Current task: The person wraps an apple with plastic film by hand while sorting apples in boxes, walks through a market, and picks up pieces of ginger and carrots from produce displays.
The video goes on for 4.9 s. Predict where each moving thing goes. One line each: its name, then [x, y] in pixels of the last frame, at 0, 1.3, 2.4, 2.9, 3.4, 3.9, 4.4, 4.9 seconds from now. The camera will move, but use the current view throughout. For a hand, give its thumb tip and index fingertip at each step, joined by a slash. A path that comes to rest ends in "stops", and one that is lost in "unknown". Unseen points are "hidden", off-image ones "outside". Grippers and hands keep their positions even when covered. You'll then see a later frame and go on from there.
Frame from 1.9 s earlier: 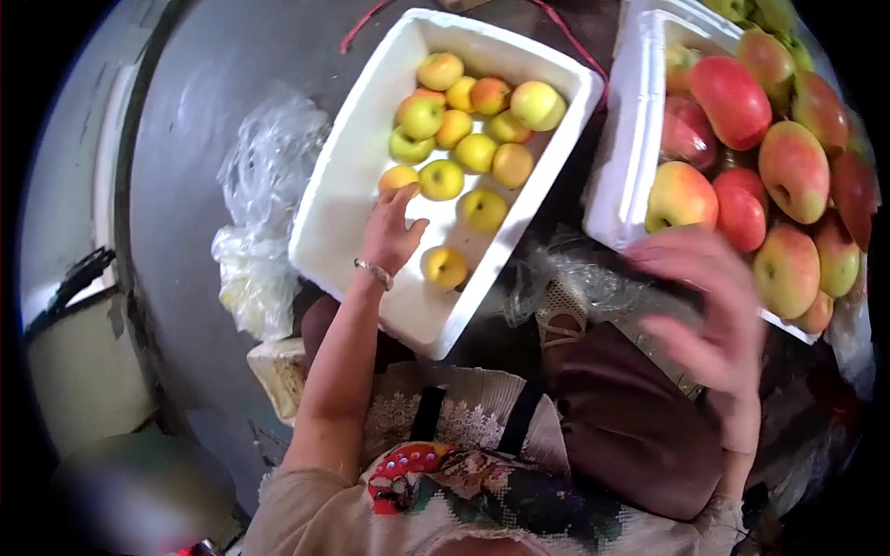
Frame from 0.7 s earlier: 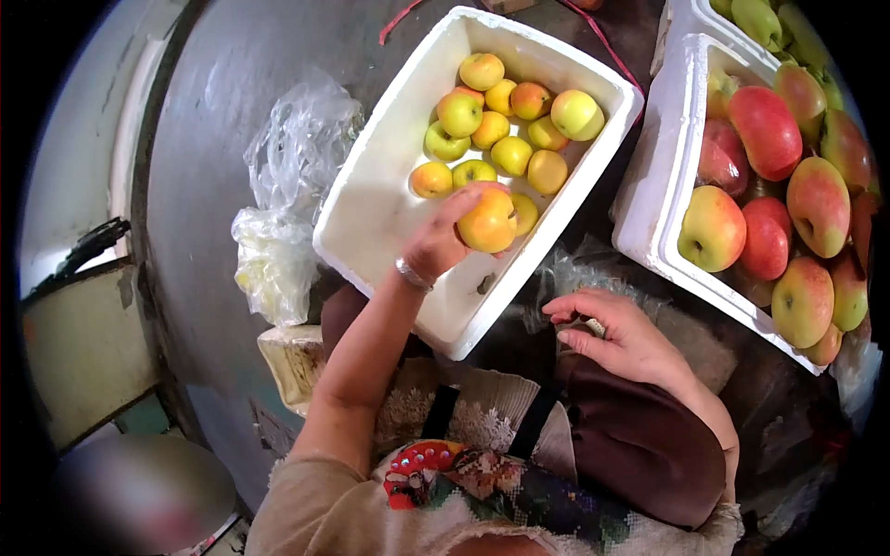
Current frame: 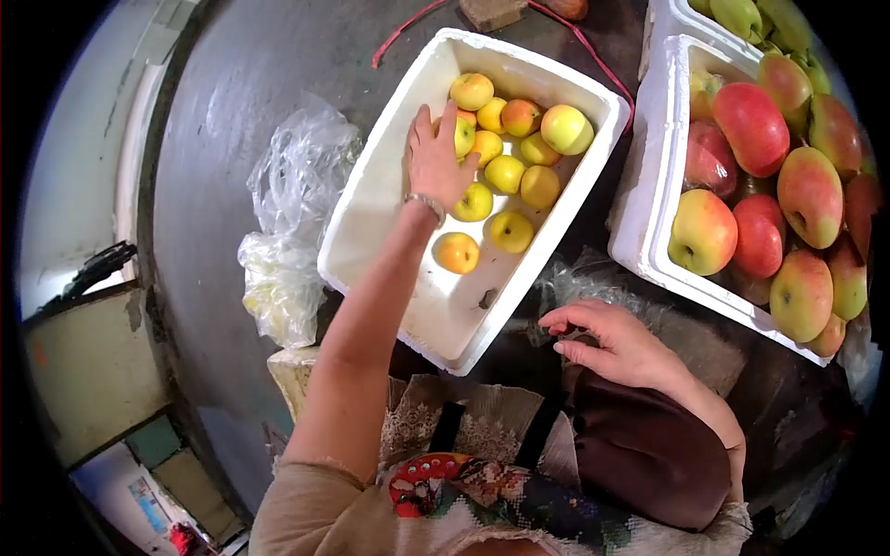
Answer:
white foam box of small yellow apples: [473, 199] [478, 185] [511, 132] stops
yellow-green apple with red blush: [458, 135] [513, 160] stops
crumpled piece of clear plastic film: [591, 289] [591, 289] [580, 309] [619, 307] [581, 341] [513, 145] [519, 197] [519, 197]
left hand: [471, 154]/[451, 103] [518, 322]/[510, 266] [513, 253]/[519, 199] [430, 222]/[418, 185] [559, 360]/[572, 307] [468, 187]/[448, 152] [404, 260]/[406, 234] [317, 340]/[274, 326]
right hand: [564, 350]/[549, 326] [557, 345]/[547, 325] [573, 318]/[572, 292] [633, 300]/[627, 288] [599, 348]/[590, 338] [584, 341]/[566, 323] [569, 326]/[556, 313] [557, 321]/[552, 316]

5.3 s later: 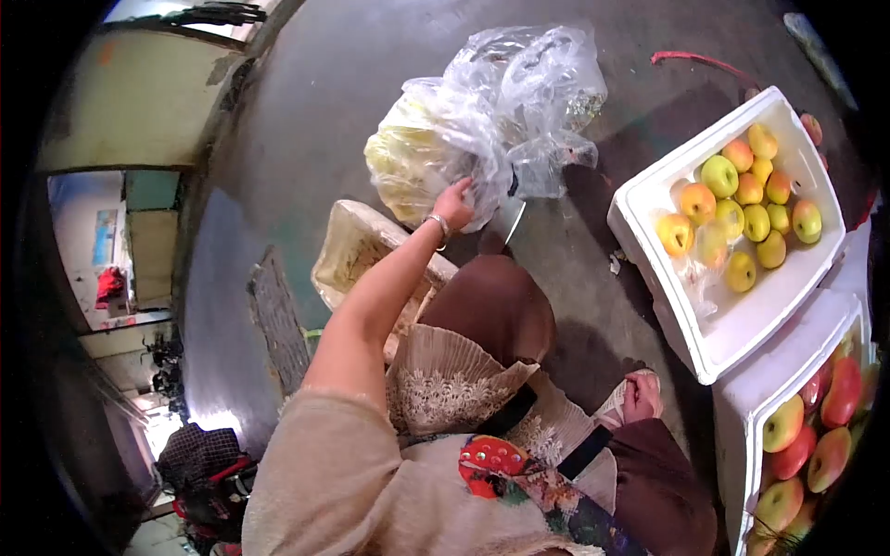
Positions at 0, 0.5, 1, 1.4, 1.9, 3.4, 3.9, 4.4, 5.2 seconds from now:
cleaver with black handle: [509, 211] [509, 211] [509, 211] [508, 208] [454, 175] [724, 298] [855, 315] [745, 350] hidden
left hand: [465, 207]/[467, 183] [472, 201]/[422, 164] [504, 202]/[504, 183] [515, 202]/[501, 193] [468, 165]/[466, 165] [718, 263]/[741, 262] [838, 276]/[838, 293] [697, 304]/[737, 318] unknown
right hand: [632, 384]/[631, 378] [631, 385]/[631, 378] [633, 385]/[632, 378] [632, 387]/[632, 381] [633, 386]/[634, 381] [587, 452]/[588, 461] [600, 458]/[601, 475] [621, 503]/[617, 491] unknown

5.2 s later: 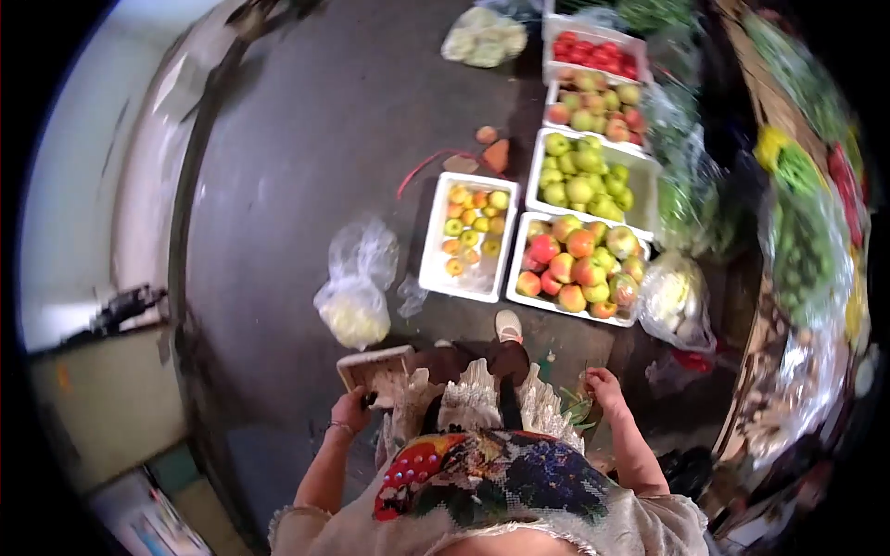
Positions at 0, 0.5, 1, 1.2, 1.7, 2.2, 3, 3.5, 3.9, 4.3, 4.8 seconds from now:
cleaver with black handle: [367, 399] [326, 418] [270, 340] [266, 302] [264, 167] [262, 91] outside outside outside outside outside
left hand: [370, 406]/[366, 398] [328, 424]/[327, 414] [271, 348]/[272, 341] [268, 309]/[268, 301] [264, 168]/[264, 166] [264, 92]/[265, 94] outside outside outside outside outside
right hand: [588, 376]/[586, 373] [502, 328]/[504, 323] [478, 323]/[482, 320] [483, 294]/[484, 295] [461, 97]/[463, 98] [404, 32]/[408, 34] outside outside outside outside outside

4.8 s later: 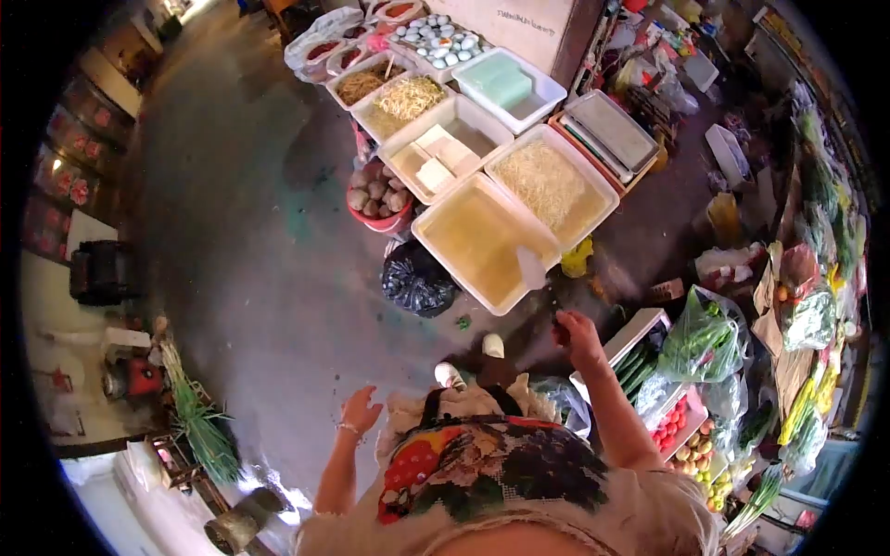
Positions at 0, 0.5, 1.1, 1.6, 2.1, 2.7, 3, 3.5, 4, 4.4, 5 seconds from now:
cleaver with black handle: [542, 288] [548, 129] [527, 109] [528, 115] [528, 115] hidden hidden hidden hidden hidden hidden
left hand: [382, 406]/[375, 387] [421, 430]/[417, 422] [459, 426]/[454, 420] [456, 426]/[450, 421] [448, 478]/[441, 471] [463, 494]/[459, 493] [449, 508]/[447, 506] [491, 512]/[496, 509] outside outside outside
right hand: [559, 313]/[554, 319] [566, 146]/[565, 155] [534, 109]/[535, 115] [538, 147]/[539, 151] [520, 309]/[526, 312] [440, 314]/[445, 315] [359, 333]/[360, 331] [305, 450]/[305, 449] [326, 523]/[327, 522] outside outside

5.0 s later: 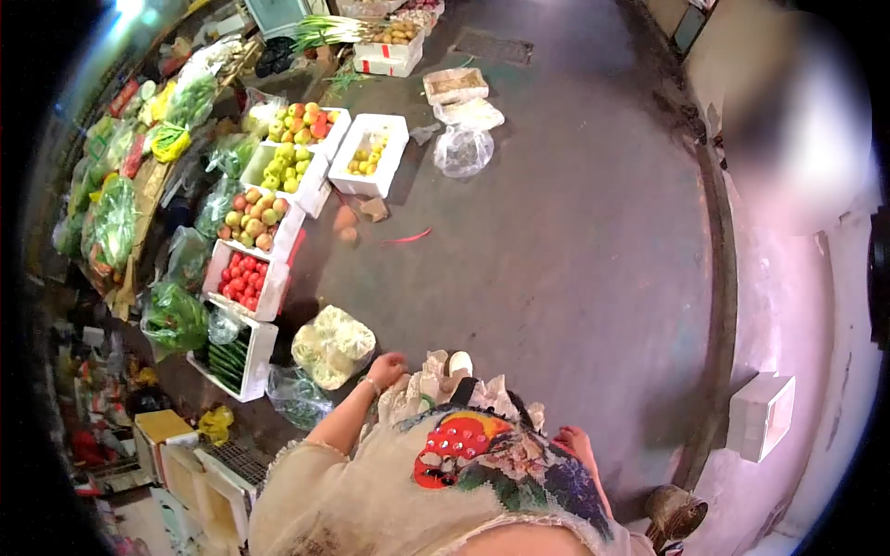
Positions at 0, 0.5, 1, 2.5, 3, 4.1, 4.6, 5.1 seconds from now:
left hand: [405, 367]/[404, 359] [427, 317]/[426, 312] [449, 263]/[442, 261] [401, 133]/[398, 140] [352, 96]/[352, 98] [366, 52]/[365, 54] [356, 71]/[355, 75] [321, 51]/[321, 54]
right hand: [560, 434]/[556, 432] [602, 347]/[601, 350] [634, 218]/[631, 220] [522, 93]/[522, 96] [468, 70]/[467, 74] [451, 24]/[452, 26] [436, 28]/[436, 30] [390, 19]/[391, 22]

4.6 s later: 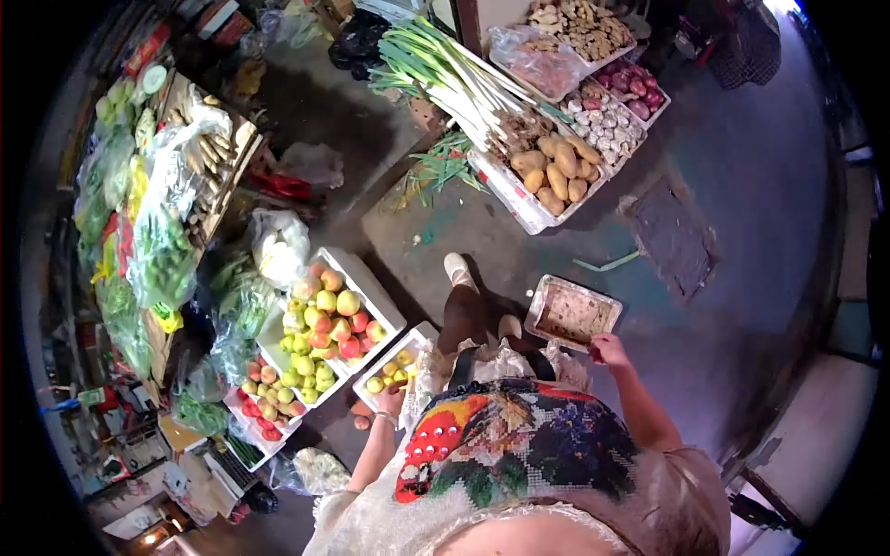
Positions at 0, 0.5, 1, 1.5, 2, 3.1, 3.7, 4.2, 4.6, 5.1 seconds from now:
left hand: [402, 389]/[402, 380] [359, 286]/[362, 277] [361, 261]/[363, 256] [381, 235]/[382, 233] [392, 252]/[392, 250] [411, 245]/[407, 245] [400, 241]/[399, 237] [343, 180]/[340, 182] [347, 148]/[347, 146] [360, 90]/[360, 86]
right hand: [592, 338]/[589, 337] [538, 248]/[535, 249] [553, 242]/[552, 241] [549, 157]/[548, 162] [530, 126]/[530, 131] [536, 129]/[536, 131] [521, 116]/[521, 121] [475, 115]/[476, 120] [436, 102]/[437, 107] [374, 66]/[374, 66]

